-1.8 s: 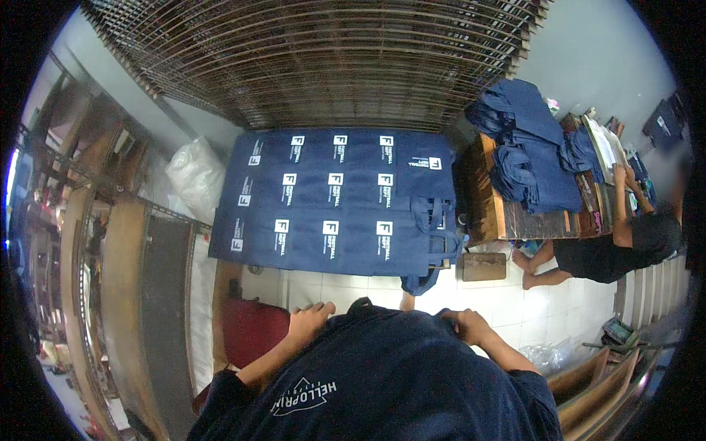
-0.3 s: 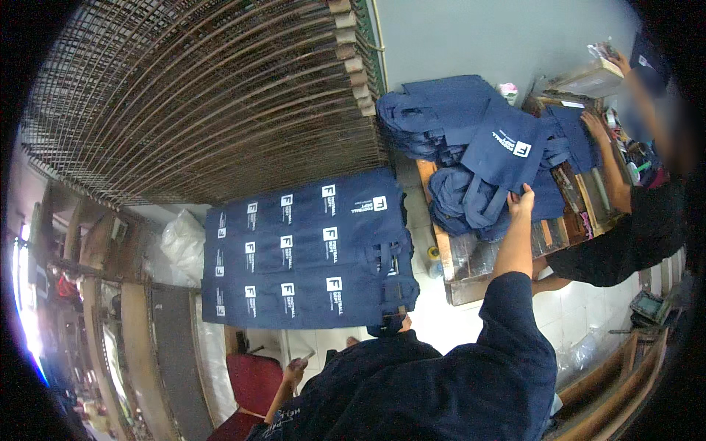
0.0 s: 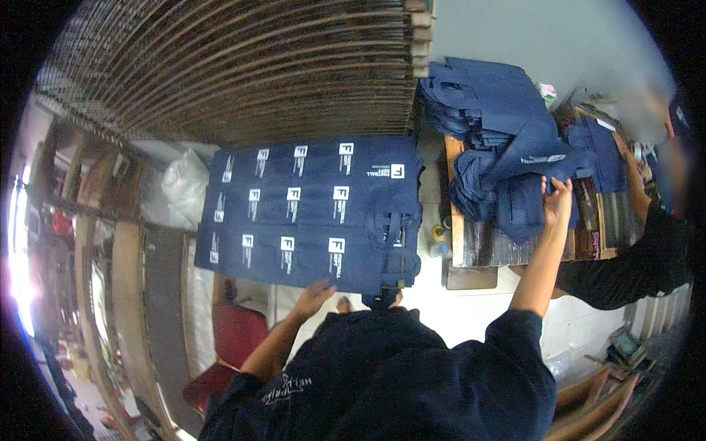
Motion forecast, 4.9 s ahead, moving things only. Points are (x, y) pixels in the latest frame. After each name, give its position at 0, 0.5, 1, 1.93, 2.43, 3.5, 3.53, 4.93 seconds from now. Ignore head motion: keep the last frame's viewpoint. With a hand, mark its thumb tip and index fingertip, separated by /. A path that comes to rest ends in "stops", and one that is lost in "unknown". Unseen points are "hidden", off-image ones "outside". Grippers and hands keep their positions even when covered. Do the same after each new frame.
navy tote bag with white logo: (535, 158) (440, 275) (379, 222) (388, 243) (387, 242) (377, 240) stops
metal wire drying rack shelf: (265, 77) (265, 77) (265, 77) (265, 77) (265, 77) (284, 101) (282, 101) (306, 214)
left hand: (333, 290)/(328, 281) (343, 256)/(381, 275) (339, 272)/(334, 241) (353, 279)/(348, 262) (351, 279)/(345, 262) (199, 102)/(224, 96) (201, 100)/(225, 94) (297, 265)/(312, 273)
right hand: (552, 179)/(567, 177) (459, 261)/(475, 223) (434, 257)/(435, 244) (422, 277)/(426, 272) (420, 285)/(424, 278) (450, 316)/(462, 313) (452, 316)/(463, 314) (429, 360)/(442, 355)

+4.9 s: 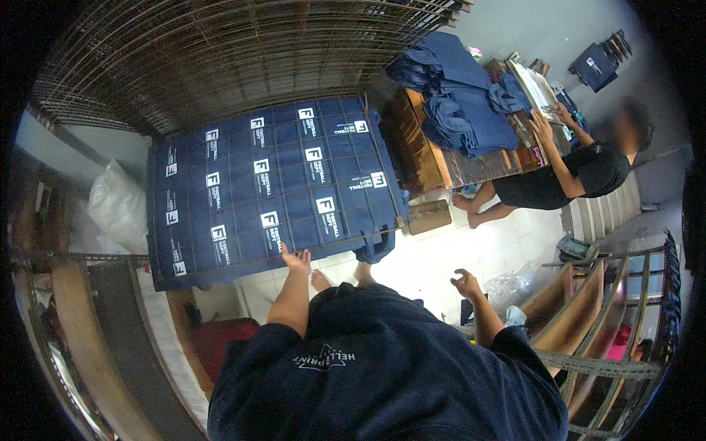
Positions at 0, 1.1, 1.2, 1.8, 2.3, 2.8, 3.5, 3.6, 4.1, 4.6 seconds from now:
navy tote bag with white logo: hidden hidden hidden hidden (545, 96) (545, 96) (545, 96) (489, 90) stops
left hand: (282, 241)/(295, 249) (329, 292)/(326, 293) (335, 294)/(331, 294) (348, 287)/(340, 292) (336, 266)/(326, 265) (303, 320)/(295, 320) (323, 291)/(309, 286) (332, 270)/(318, 266) (354, 274)/(335, 270) (395, 244)/(380, 234)
right hand: (451, 281)/(457, 274) (419, 244)/(419, 235) (419, 249)/(420, 243) (417, 247)/(421, 248) (429, 215)/(431, 215) (497, 138)/(487, 138) (477, 110)/(471, 111) (475, 111)/(467, 119) (459, 123)/(469, 129) (471, 106)/(467, 109)

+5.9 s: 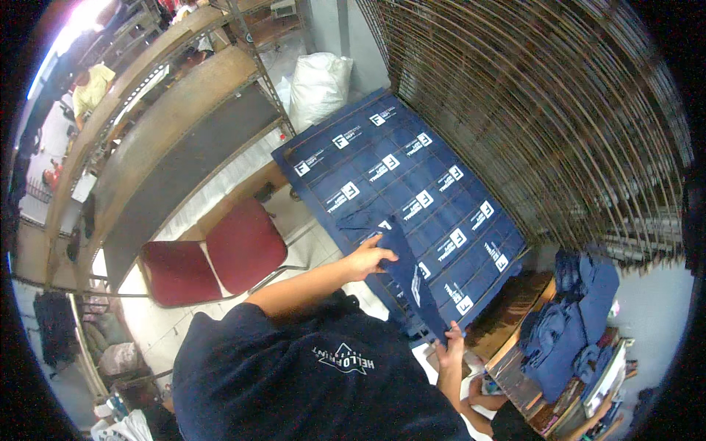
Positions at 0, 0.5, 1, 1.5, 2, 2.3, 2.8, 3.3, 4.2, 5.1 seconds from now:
navy tote bag with white logo: (406, 268) (366, 106) (385, 108) (389, 113) stops
left hand: (394, 256)/(384, 238) (336, 108)/(339, 97) (240, 292)/(238, 290) (239, 276)/(235, 279) (237, 267)/(234, 267) (261, 253)/(258, 251) (284, 251)/(283, 250) (324, 288)/(330, 282) (350, 285)/(353, 275) (329, 297)/(334, 295)
right hand: (448, 332)/(450, 319) (413, 180)/(426, 160) (394, 145)/(408, 139) (400, 149)/(413, 144) (396, 147)/(413, 146) (382, 173)/(394, 167) (387, 343)/(388, 329) (404, 335)/(412, 328) (420, 376)/(429, 375) (430, 366)/(439, 362)

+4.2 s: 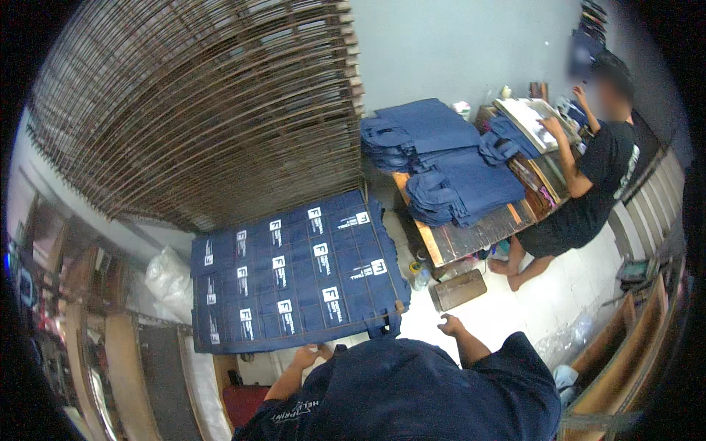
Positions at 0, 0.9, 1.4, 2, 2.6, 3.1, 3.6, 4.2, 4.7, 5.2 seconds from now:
navy tote bag with white logo: hidden hidden hidden hidden hidden (526, 127) (526, 127) (446, 146) (438, 137) (443, 232)
left hand: (321, 355)/(316, 348) (324, 376)/(326, 371) (317, 358)/(323, 366) (323, 376)/(326, 378) (316, 379)/(319, 376) (261, 381)/(265, 387) (256, 400)/(262, 406) (254, 424)/(259, 429) (313, 343)/(306, 338) (347, 244)/(365, 244)
right hand: (439, 326)/(444, 317) (433, 314)/(434, 304) (440, 320)/(444, 310) (436, 315)/(440, 305) (437, 320)/(441, 309) (440, 318)/(456, 315) (494, 203)/(486, 209) (445, 169)/(451, 185) (456, 148)/(467, 145) (474, 245)/(436, 207)

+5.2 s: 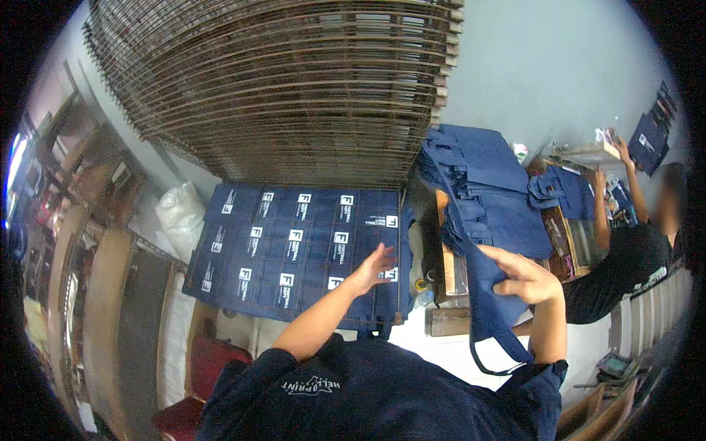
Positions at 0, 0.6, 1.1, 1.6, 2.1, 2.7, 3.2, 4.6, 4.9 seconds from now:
navy tote bag with white logo: (480, 270) (341, 236) (276, 247) (259, 242) (259, 204) (263, 204) stops
left hand: (377, 244)/(392, 249) (304, 213)/(326, 208) (237, 248)/(239, 243) (240, 255)/(240, 252) (249, 224)/(246, 225) (249, 225)/(242, 227) (248, 225)/(241, 226) (235, 326)/(232, 324) (237, 355)/(234, 351)
right hand: (502, 293)/(482, 244) (454, 268)/(424, 267) (390, 278)/(389, 265) (359, 234)/(350, 228) (326, 196)/(324, 190) (327, 197)/(326, 191) (326, 195)/(325, 188) (493, 239)/(505, 235) (498, 228)/(513, 214)

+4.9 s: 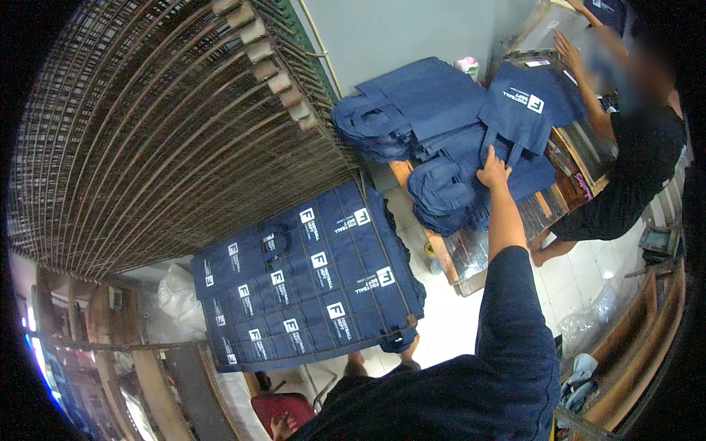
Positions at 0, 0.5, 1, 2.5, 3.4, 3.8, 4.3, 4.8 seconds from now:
navy tote bag with white logo: (518, 108) (489, 166) (499, 344) (281, 244) (282, 240) (274, 242) stops
left hand: (286, 411)/(282, 408) (376, 271)/(383, 272) (448, 288)/(453, 284) (262, 273)/(260, 274) (261, 274)/(258, 274) (261, 274)/(259, 275) (258, 283)/(251, 285) (286, 323)/(283, 322)
right hand: (482, 172)/(493, 146) (531, 218)/(520, 202) (513, 432)/(488, 421) (329, 215)/(327, 208) (337, 219)/(335, 209) (343, 244)/(343, 233) (411, 305)/(415, 294) (445, 350)/(452, 341)

